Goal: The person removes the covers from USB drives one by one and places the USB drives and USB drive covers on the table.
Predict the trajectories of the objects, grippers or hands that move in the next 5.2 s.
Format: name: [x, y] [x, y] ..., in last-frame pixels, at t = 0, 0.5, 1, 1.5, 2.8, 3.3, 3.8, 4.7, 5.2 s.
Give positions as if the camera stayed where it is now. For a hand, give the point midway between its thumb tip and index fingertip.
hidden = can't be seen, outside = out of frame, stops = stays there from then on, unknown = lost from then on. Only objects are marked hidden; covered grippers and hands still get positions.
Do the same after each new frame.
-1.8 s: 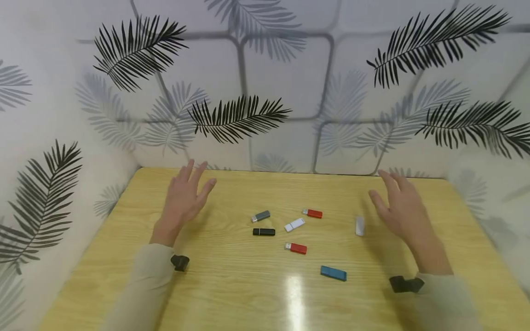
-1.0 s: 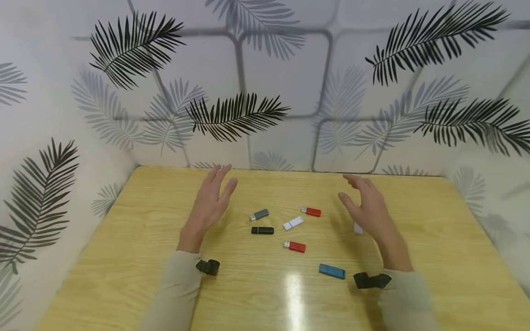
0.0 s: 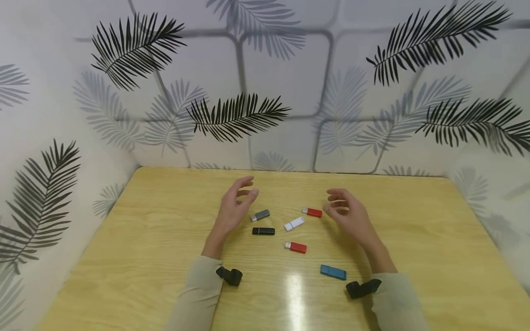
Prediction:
red USB drive: [314, 212] [314, 212] [313, 214] [313, 213] [302, 215] stops
clear USB cap: [305, 211] [305, 211] [304, 211] [305, 211] [292, 213] [291, 215] [292, 215] [291, 215] [285, 211]
left hand: [258, 183] [266, 191] [274, 198] [284, 203] [293, 210] [293, 213] [294, 213] [291, 214] [282, 209]
right hand: [322, 197] [316, 205] [314, 211] [316, 212] [304, 212] [301, 214] [303, 215] [302, 216] [307, 214]

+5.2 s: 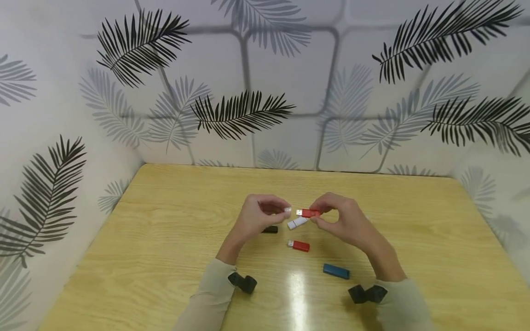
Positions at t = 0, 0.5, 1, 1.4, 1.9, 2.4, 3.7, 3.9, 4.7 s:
red USB drive: [309, 213] [324, 209] [323, 203] [319, 191] [314, 185] [309, 183] [303, 183] stops
clear USB cap: [288, 210] [271, 203] [265, 196] [271, 185] [276, 179] [282, 179] [285, 182] stops
left hand: [286, 207] [272, 200] [267, 193] [274, 184] [279, 178] [283, 177] [287, 180] [287, 180] [282, 182]
right hand: [310, 213] [322, 209] [322, 202] [318, 190] [314, 184] [309, 181] [304, 182] [304, 181] [309, 182]

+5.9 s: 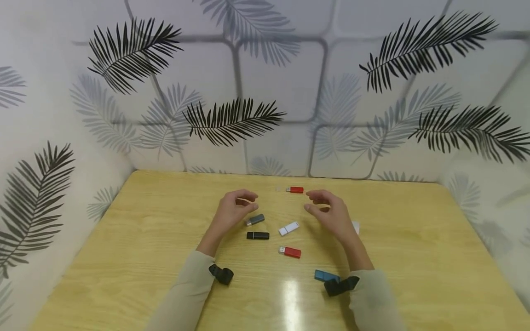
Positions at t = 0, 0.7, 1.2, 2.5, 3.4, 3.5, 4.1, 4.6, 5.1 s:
gray USB drive: [257, 219] [257, 219] [257, 219] [274, 221] [276, 220] [276, 219] [277, 219] [277, 219] [292, 211]
clear USB cap: [248, 222] [248, 222] [249, 221] [264, 221] [266, 220] [266, 220] [267, 220] [267, 220] [257, 213]
left hand: [259, 199] [250, 212] [254, 217] [267, 217] [268, 217] [269, 217] [269, 217] [270, 218] [261, 211]
right hand: [304, 197] [295, 203] [286, 208] [273, 219] [275, 217] [276, 217] [277, 217] [277, 217] [291, 210]

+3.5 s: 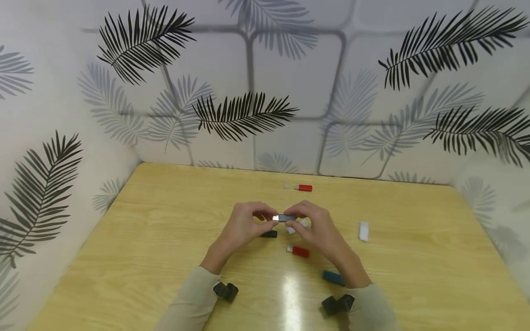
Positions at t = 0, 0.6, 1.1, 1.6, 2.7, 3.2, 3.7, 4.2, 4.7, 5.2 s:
gray USB drive: [285, 218] [286, 218] [286, 218] [302, 210] [312, 200] [313, 198] [306, 197] stops
clear USB cap: [275, 218] [276, 218] [276, 218] [266, 211] [274, 199] [282, 197] [285, 196] stops
left hand: [278, 216] [278, 215] [279, 216] [270, 209] [277, 198] [283, 194] [286, 193] [287, 191] [288, 190] [282, 192]
right hand: [285, 216] [286, 216] [286, 216] [300, 209] [311, 199] [311, 196] [305, 195] [304, 194] [305, 193] [313, 194]

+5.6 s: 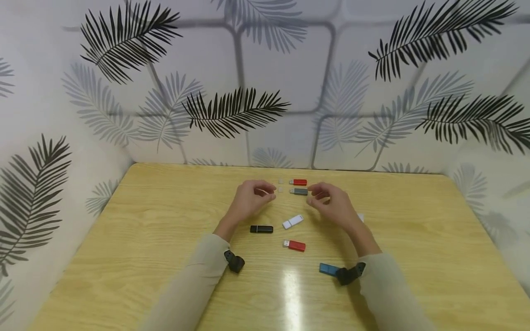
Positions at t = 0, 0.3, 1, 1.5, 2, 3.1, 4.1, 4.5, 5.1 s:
left hand: [276, 190] [278, 196] [278, 209] [285, 219] [287, 220] stops
right hand: [306, 192] [307, 198] [300, 212] [296, 217] stops

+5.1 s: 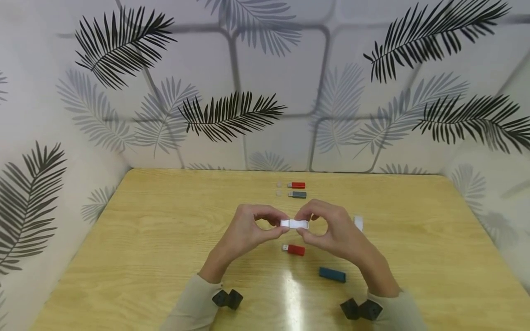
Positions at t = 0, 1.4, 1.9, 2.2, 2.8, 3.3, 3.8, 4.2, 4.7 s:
white USB drive: [299, 224] [310, 217] [327, 211] [328, 210] [322, 209] [318, 211] [315, 208] [310, 204] [303, 204]
white USB cap: [285, 223] [269, 213] [261, 207] [263, 207] [268, 208] [269, 210] [272, 208] [276, 203] [279, 202]
left hand: [288, 221] [274, 213] [265, 206] [267, 205] [271, 205] [271, 209] [275, 206] [278, 202] [280, 200]
right hand: [297, 223] [311, 218] [323, 211] [325, 210] [320, 209] [316, 210] [313, 206] [309, 201] [303, 201]

